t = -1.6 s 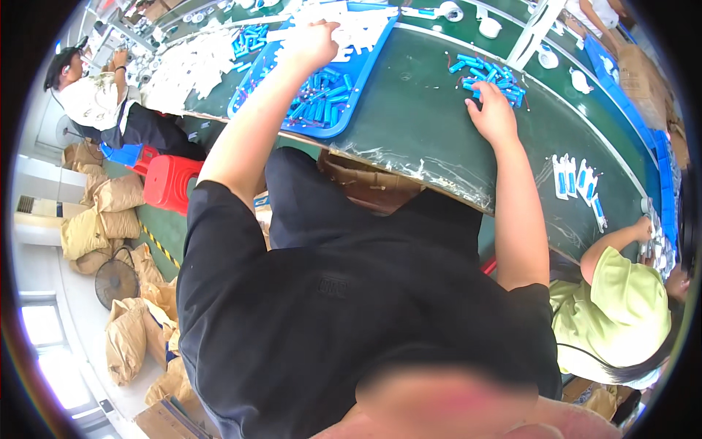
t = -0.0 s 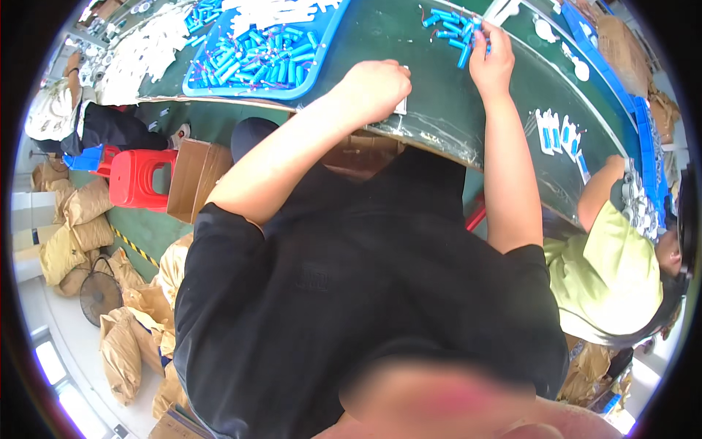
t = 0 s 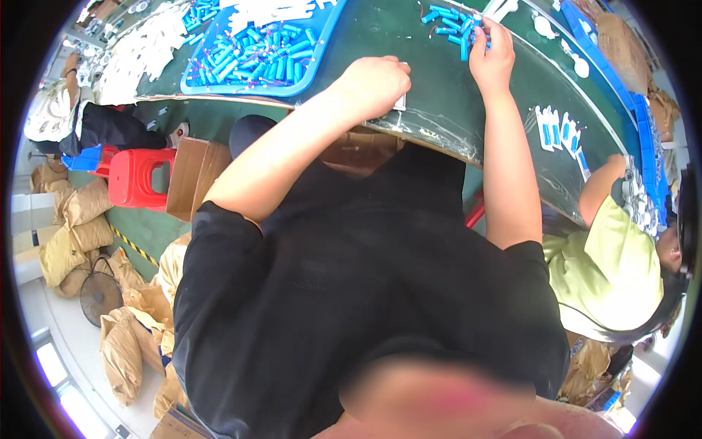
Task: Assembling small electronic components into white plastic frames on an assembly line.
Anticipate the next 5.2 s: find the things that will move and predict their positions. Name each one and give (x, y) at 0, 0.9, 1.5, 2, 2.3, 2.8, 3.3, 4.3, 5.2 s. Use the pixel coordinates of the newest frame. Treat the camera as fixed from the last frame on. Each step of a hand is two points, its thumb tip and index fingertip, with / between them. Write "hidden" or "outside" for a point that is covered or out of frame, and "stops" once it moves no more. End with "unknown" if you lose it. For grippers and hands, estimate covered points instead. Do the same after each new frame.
blue wired battery: hidden hidden hidden hidden hidden hidden (495, 31) (489, 50) (469, 63)
small adhesive backing paper: hidden (397, 66) (381, 188) hidden hidden hidden hidden hidden hidden
left hand: (389, 88)/(391, 86) (395, 67)/(394, 65) (379, 176)/(380, 177) (359, 147)/(352, 123) (363, 143)/(356, 120) (413, 173)/(413, 174) (454, 46)/(448, 42) (441, 34)/(445, 30) (447, 47)/(440, 43)
right hand: (474, 31)/(479, 23) (474, 34)/(477, 28) (465, 38)/(472, 34) (489, 40)/(493, 26) (502, 34)/(509, 23) (492, 32)/(494, 19) (500, 34)/(497, 20) (489, 36)/(486, 32) (467, 42)/(464, 41)

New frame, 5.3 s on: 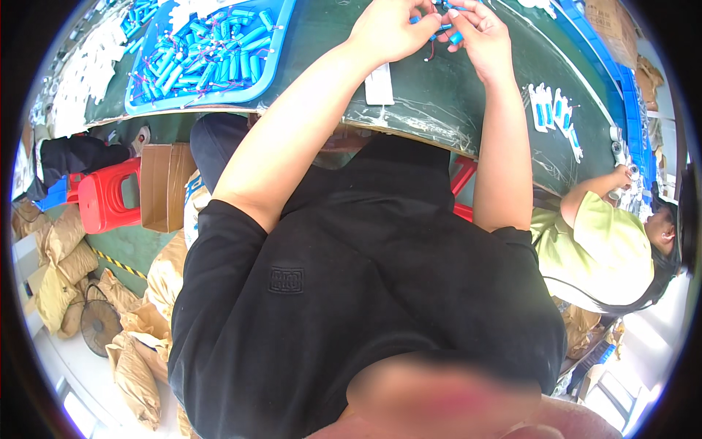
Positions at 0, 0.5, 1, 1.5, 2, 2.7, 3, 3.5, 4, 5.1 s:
white plastic frame: (380, 85) (380, 85) (380, 85) (380, 85) (380, 85) (380, 85) (380, 85) (380, 85) (371, 80) (549, 112)
blue wired battery: (456, 37) (457, 39) (453, 44) (456, 43) (461, 30) (462, 63) (479, 93) (456, 79) (386, 77) (548, 116)
blue wired battery: hidden hidden hidden hidden hidden hidden hidden (380, 14) hidden (393, 37)
left hand: (432, 19)/(424, 17) (432, 20)/(428, 18) (442, 27)/(442, 24) (430, 20)/(439, 13) (434, 1)/outside outside outside outside outside (427, 10)/(430, 25)
right hand: (451, 13)/(446, 12) (453, 13)/(447, 11) (445, 20)/(439, 17) (446, 23)/(433, 17) (439, 27)/(440, 7) (453, 44)/(446, 34) (480, 92)/(478, 72) (452, 92)/(452, 76) (389, 101)/(377, 85) (450, 24)/(440, 21)

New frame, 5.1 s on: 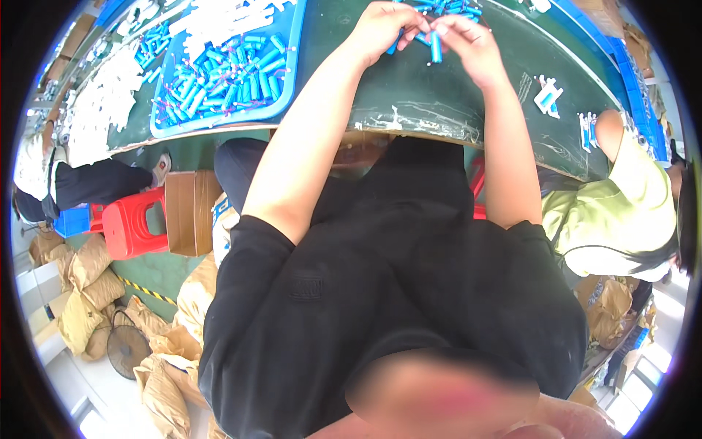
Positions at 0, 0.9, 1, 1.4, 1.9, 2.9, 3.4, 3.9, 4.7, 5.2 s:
white plastic frame: hidden hidden hidden hidden (258, 1) (392, 94) (392, 94) (392, 96) (388, 95) (469, 94)
blue wired battery: (435, 47) (456, 50) (452, 48) (439, 45) (424, 43) (422, 67) (418, 91) (418, 88) (395, 101) (474, 100)
blue wired battery: (393, 46) (397, 46) (391, 47) (387, 36) (381, 23) stops
left hand: (418, 17)/(424, 31) (415, 24)/(420, 18) (414, 23)/(420, 18) (401, 9)/outside outside (386, 117)/(391, 107) (381, 102)/(382, 100) (385, 90)/(391, 80) (318, 117)/(319, 105) (322, 172)/(337, 166)
right hand: (441, 27)/(432, 26) (443, 25)/(435, 30) (442, 24)/(434, 30) (448, 15)/(446, 16) (431, 23)/(436, 19) (430, 81)/(431, 65) (421, 102)/(425, 86) (424, 97)/(427, 81) (396, 125)/(399, 99) (484, 69)/(483, 59)

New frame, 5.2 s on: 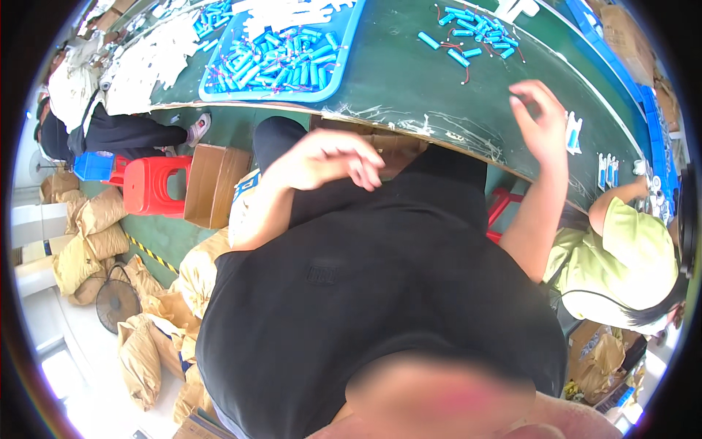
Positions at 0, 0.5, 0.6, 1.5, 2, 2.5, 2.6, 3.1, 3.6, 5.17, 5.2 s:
white plastic frame: (506, 125) (566, 145) stops
white plastic frame: hidden (260, 2) (257, 3) (438, 96) (435, 111) (434, 106) (434, 104) (430, 99) (499, 113) (558, 135) (558, 135)
blue wired battery: (508, 131) (566, 149) stops
blue wired battery: (458, 58) (469, 73) (471, 83) (475, 83) (474, 81) (472, 80) (465, 76) (436, 102) (504, 123) (560, 142) (560, 142)
blue wired battery: (429, 41) (429, 41) (429, 41) (429, 41) (429, 41) (429, 41) (429, 41) (429, 41) (429, 41) (436, 68) (435, 68)
left hand: (358, 158)/(371, 156) (288, 19)/(289, 17) (288, 22)/(287, 22) (421, 123)/(427, 110) (415, 113)/(418, 110) (427, 94)/(430, 84) (428, 86)/(428, 78) (376, 157)/(375, 160) (366, 123)/(367, 109) (384, 84)/(382, 70) (394, 101)/(394, 88)
right hand: (517, 100)/(518, 91) (476, 75)/(475, 69) (480, 81)/(477, 77) (484, 60)/(492, 48) (464, 87)/(471, 72) (465, 87)/(471, 74) (463, 87)/(464, 73) (437, 119)/(437, 101) (498, 131)/(507, 117) (442, 68)/(438, 58) (441, 67)/(438, 56)

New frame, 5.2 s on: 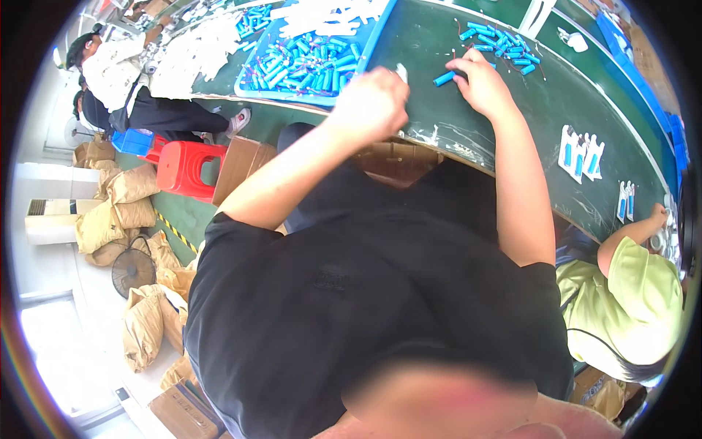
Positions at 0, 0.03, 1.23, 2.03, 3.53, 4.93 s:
white plastic frame: (401, 77) (403, 87) (414, 103) (407, 90) (594, 172) (594, 172)
blue wired battery: (444, 78) (443, 78) (447, 76) (421, 88) (595, 177) (595, 177)
blue wired battery: (484, 64) (484, 64) (484, 64) (484, 64) (485, 63) (462, 74)
left hand: (391, 93)/(389, 79) (400, 108)/(400, 96) (404, 102)/(407, 99) (388, 126)/(389, 128) (392, 179)/(397, 180) (416, 81)/(417, 78)
right hand: (453, 78)/(450, 68) (453, 77)/(449, 66) (434, 81)/(447, 72) (429, 96)/(425, 79) (476, 63)/(479, 56) (458, 86)/(455, 69)

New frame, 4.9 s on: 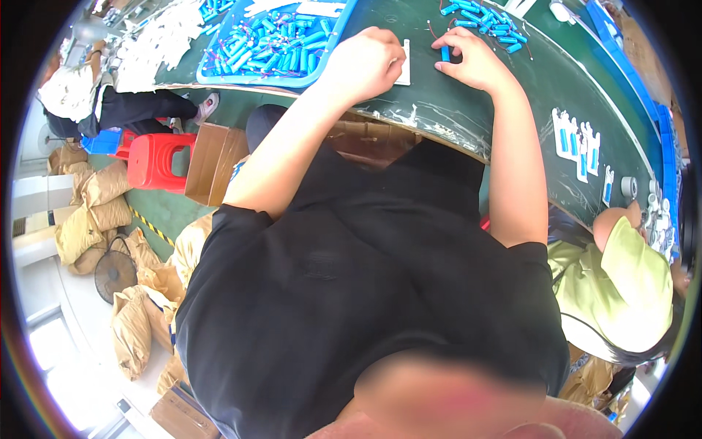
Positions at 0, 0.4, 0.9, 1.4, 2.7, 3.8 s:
white plastic frame: (404, 65) (403, 66) (401, 67) (395, 64) hidden (550, 150)
white plastic frame: hidden hidden hidden hidden outside (409, 86)
blue wired battery: (445, 53) (447, 53) (446, 54) (406, 62) hidden (554, 157)
blue wired battery: hidden hidden hidden hidden (512, 48) (447, 58)
left hand: (396, 59)/(397, 56) (386, 68)/(387, 67) (393, 59)/(398, 47) (368, 163)/(371, 163) outside (406, 67)/(399, 50)
right hand: (441, 64)/(438, 46) (443, 65)/(440, 47) (442, 63)/(441, 47) (409, 72)/(402, 56) (508, 56)/(506, 42) (443, 35)/(447, 37)

